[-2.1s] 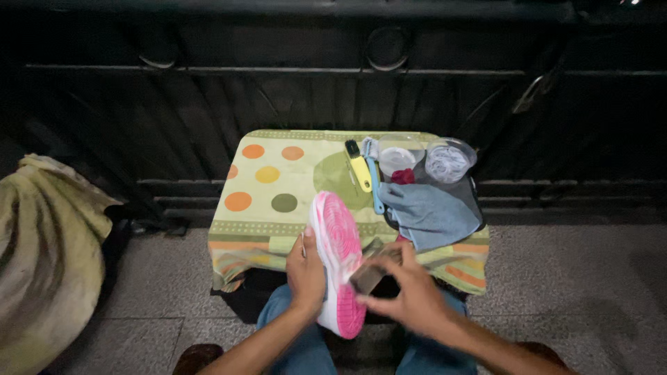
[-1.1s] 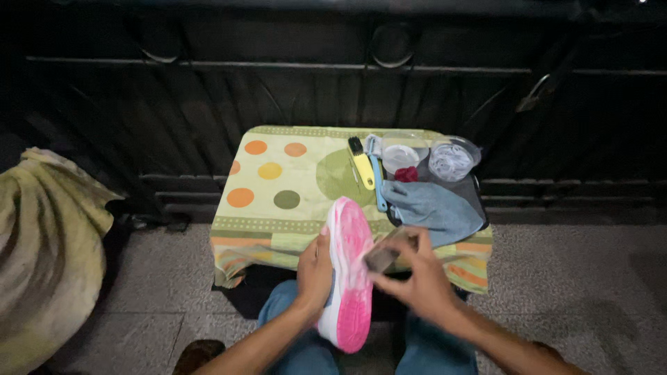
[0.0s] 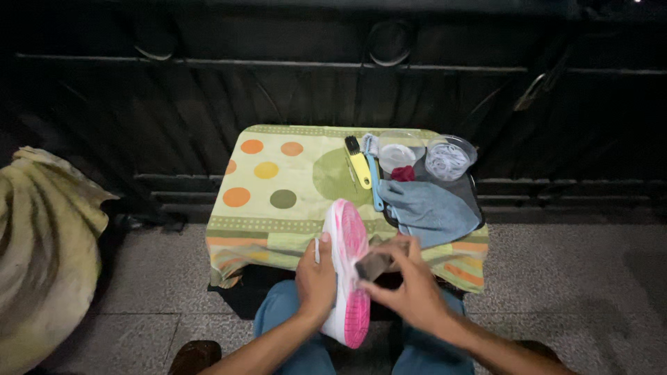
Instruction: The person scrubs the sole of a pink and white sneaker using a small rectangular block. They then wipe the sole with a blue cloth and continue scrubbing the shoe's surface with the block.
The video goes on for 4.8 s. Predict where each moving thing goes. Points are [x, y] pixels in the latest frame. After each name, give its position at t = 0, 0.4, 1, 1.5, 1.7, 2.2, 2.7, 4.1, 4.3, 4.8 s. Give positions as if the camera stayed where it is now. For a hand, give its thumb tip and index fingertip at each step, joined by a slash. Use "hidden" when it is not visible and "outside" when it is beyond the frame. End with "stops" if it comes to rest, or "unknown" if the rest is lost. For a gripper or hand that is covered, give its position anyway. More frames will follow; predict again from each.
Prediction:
pink and white sneaker: [346, 274] [344, 272] [348, 275] [351, 284] [350, 289] [352, 293] [350, 288] [358, 290] [359, 286] [337, 265]
small rectangular scrubbing brush block: [379, 261] [380, 260] [377, 271] [401, 240] [393, 252] [395, 250] [394, 249] [402, 236] [406, 231] [407, 213]
left hand: [324, 238]/[332, 253] [329, 239]/[328, 259] [338, 243]/[329, 251] [345, 238]/[341, 262] [341, 240]/[346, 258] [347, 248]/[342, 267] [348, 251]/[334, 258] [356, 249]/[343, 266] [355, 247]/[339, 267] [308, 223]/[327, 231]
right hand: [362, 288]/[371, 252] [365, 281]/[374, 249] [363, 288]/[369, 257] [386, 251]/[400, 220] [377, 269]/[390, 238] [378, 267]/[391, 237] [380, 259]/[391, 236] [387, 245]/[399, 226] [393, 239]/[405, 224] [410, 216]/[416, 202]

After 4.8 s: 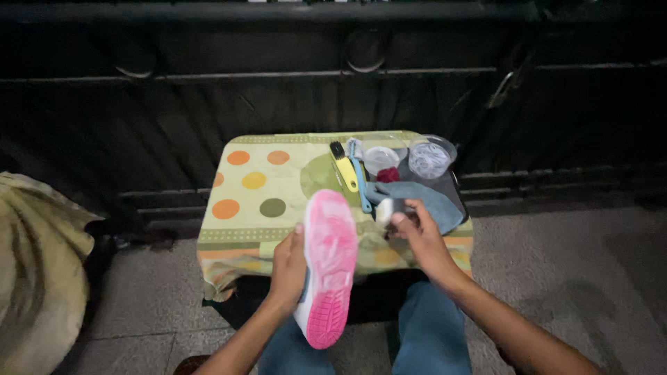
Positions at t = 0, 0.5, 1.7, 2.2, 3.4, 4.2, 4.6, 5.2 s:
pink and white sneaker: [328, 269] [299, 250] [302, 252] [314, 273] [322, 256] [297, 249] [310, 244] [322, 265]
small rectangular scrubbing brush block: [392, 214] [325, 179] [310, 185] stops
blue cloth: [423, 203] [423, 203] [304, 304] [327, 216] [310, 280] [315, 279] [319, 278] [353, 201]
left hand: [298, 230]/[316, 237] [258, 207]/[284, 210] [275, 208]/[307, 207] [289, 218]/[321, 226] [314, 248]/[310, 246] [284, 212]/[284, 234] [306, 223]/[299, 249] [323, 228]/[307, 253]
right hand: [395, 216]/[401, 202] [338, 181]/[334, 184] [322, 317]/[302, 288] [328, 207]/[332, 188] [319, 306]/[322, 267] [317, 296]/[326, 277] [321, 275]/[328, 252] [343, 178]/[352, 179]

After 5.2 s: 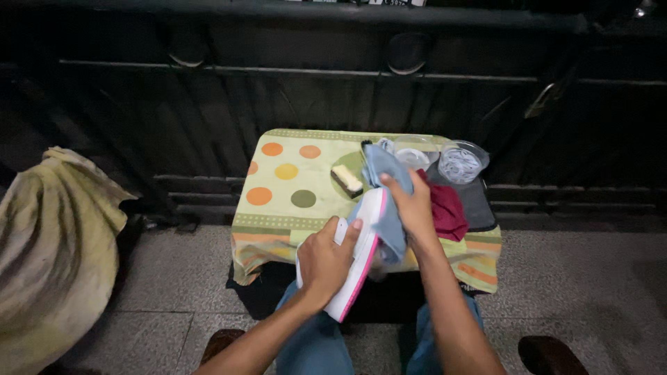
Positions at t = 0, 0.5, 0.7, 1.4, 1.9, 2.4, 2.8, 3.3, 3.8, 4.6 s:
pink and white sneaker: [354, 255] [349, 266] [327, 233] [338, 238] [359, 256] [365, 257] [357, 264] [354, 260] stops
blue cloth: [387, 198] [353, 204] [337, 251] [349, 279] [375, 214] [372, 258] [366, 270] [388, 254] [382, 257] [380, 263]
left hand: [358, 220]/[340, 243] [327, 215]/[337, 230] [295, 198]/[313, 215] [333, 210]/[318, 233] [334, 206]/[351, 224] [340, 216]/[354, 237] [328, 227]/[336, 251] [325, 227]/[338, 246] [323, 223]/[336, 242] [324, 222]/[337, 240]
right hand: [379, 174]/[387, 176] [363, 221]/[355, 188] [352, 278]/[339, 244] [351, 299]/[340, 278] [369, 216]/[375, 190] [380, 275]/[377, 249] [375, 286]/[366, 268] [385, 256]/[386, 238] [379, 266]/[377, 247] [377, 271]/[378, 253]

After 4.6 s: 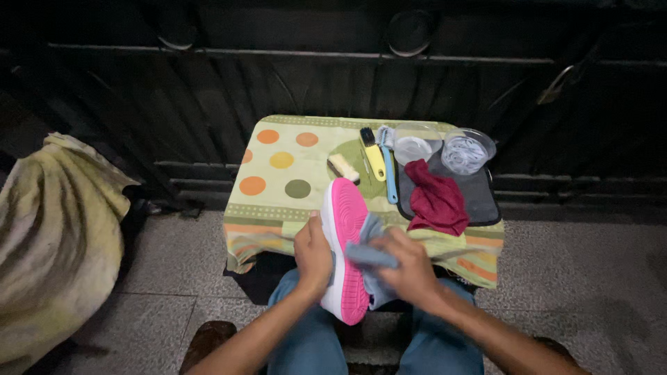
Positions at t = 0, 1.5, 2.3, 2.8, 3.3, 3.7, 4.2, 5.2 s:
pink and white sneaker: [344, 251] [346, 266] [360, 278] [361, 278] [359, 284] [356, 283] stops
blue cloth: [372, 257] [370, 257] [391, 261] [398, 264] [398, 273] [392, 273] [390, 274] [393, 266]
left hand: [316, 215]/[329, 233] [311, 227]/[332, 223] [335, 223]/[354, 252] [343, 225]/[355, 254] [338, 235]/[349, 253] [335, 237]/[346, 257] stops
right hand: [369, 265]/[371, 248] [358, 278]/[355, 263] [384, 239]/[386, 230] [391, 229]/[391, 212] [387, 236]/[387, 226] [384, 239]/[384, 231] [383, 244]/[383, 237] [387, 240]/[395, 219]

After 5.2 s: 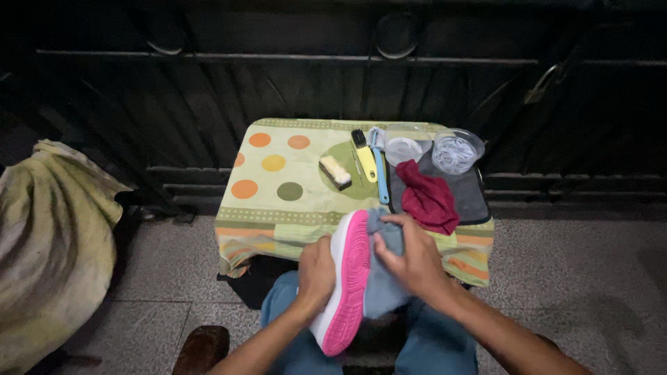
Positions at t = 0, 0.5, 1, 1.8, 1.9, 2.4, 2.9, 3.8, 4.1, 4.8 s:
pink and white sneaker: [346, 282] [348, 283] [344, 279] [345, 285] [342, 280] [345, 290] [349, 297] [336, 272] [344, 294] [340, 279]
blue cloth: [384, 266] [385, 252] [379, 270] [377, 265] [376, 267] [381, 277] [383, 283] [374, 276] [372, 295] [367, 273]
left hand: [324, 238]/[336, 256] [327, 238]/[335, 261] [325, 241]/[332, 257] [325, 241]/[336, 253] [318, 234]/[332, 251] [330, 242]/[345, 253] [341, 250]/[343, 268] [311, 228]/[330, 243] [337, 243]/[343, 270] [318, 236]/[332, 254]
right hand: [378, 239]/[385, 218] [379, 232]/[386, 227] [366, 251]/[370, 247] [367, 249]/[368, 243] [365, 253]/[370, 249] [372, 246]/[376, 243] [375, 243]/[381, 246] [369, 250]/[377, 252] [362, 260]/[373, 264] [356, 263]/[362, 263]

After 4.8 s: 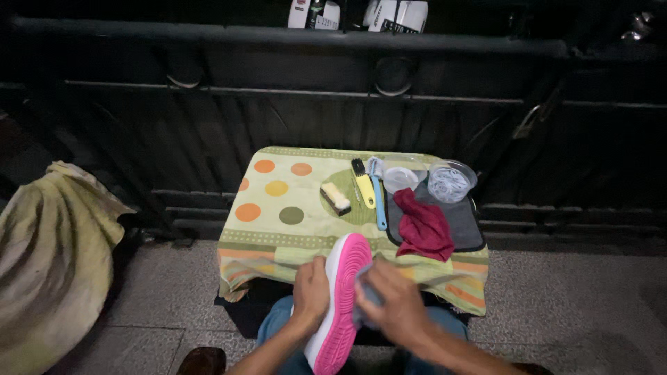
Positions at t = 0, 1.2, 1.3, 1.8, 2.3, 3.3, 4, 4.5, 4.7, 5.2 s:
pink and white sneaker: [339, 303] [336, 301] [334, 300] [335, 298] [335, 295] [339, 301] [346, 319] [346, 318] [347, 323] [351, 321]
blue cloth: [366, 295] [350, 310] [347, 314] [358, 300] [363, 302] [356, 302] [368, 311] [385, 311] [371, 309] [382, 321]
left hand: [318, 259]/[331, 278] [306, 260]/[325, 270] [301, 259]/[322, 269] [301, 259]/[320, 267] [302, 258]/[322, 270] [305, 262]/[325, 275] [322, 270]/[341, 287] [320, 270]/[337, 287] [332, 285]/[333, 287] [325, 275]/[340, 290]
right hand: [355, 285]/[360, 284] [346, 311]/[351, 302] [339, 316]/[350, 313] [346, 304]/[356, 297] [350, 294]/[359, 288] [348, 300]/[353, 295] [352, 295]/[360, 290] [366, 277]/[374, 273] [353, 294]/[359, 290] [358, 285]/[362, 283]

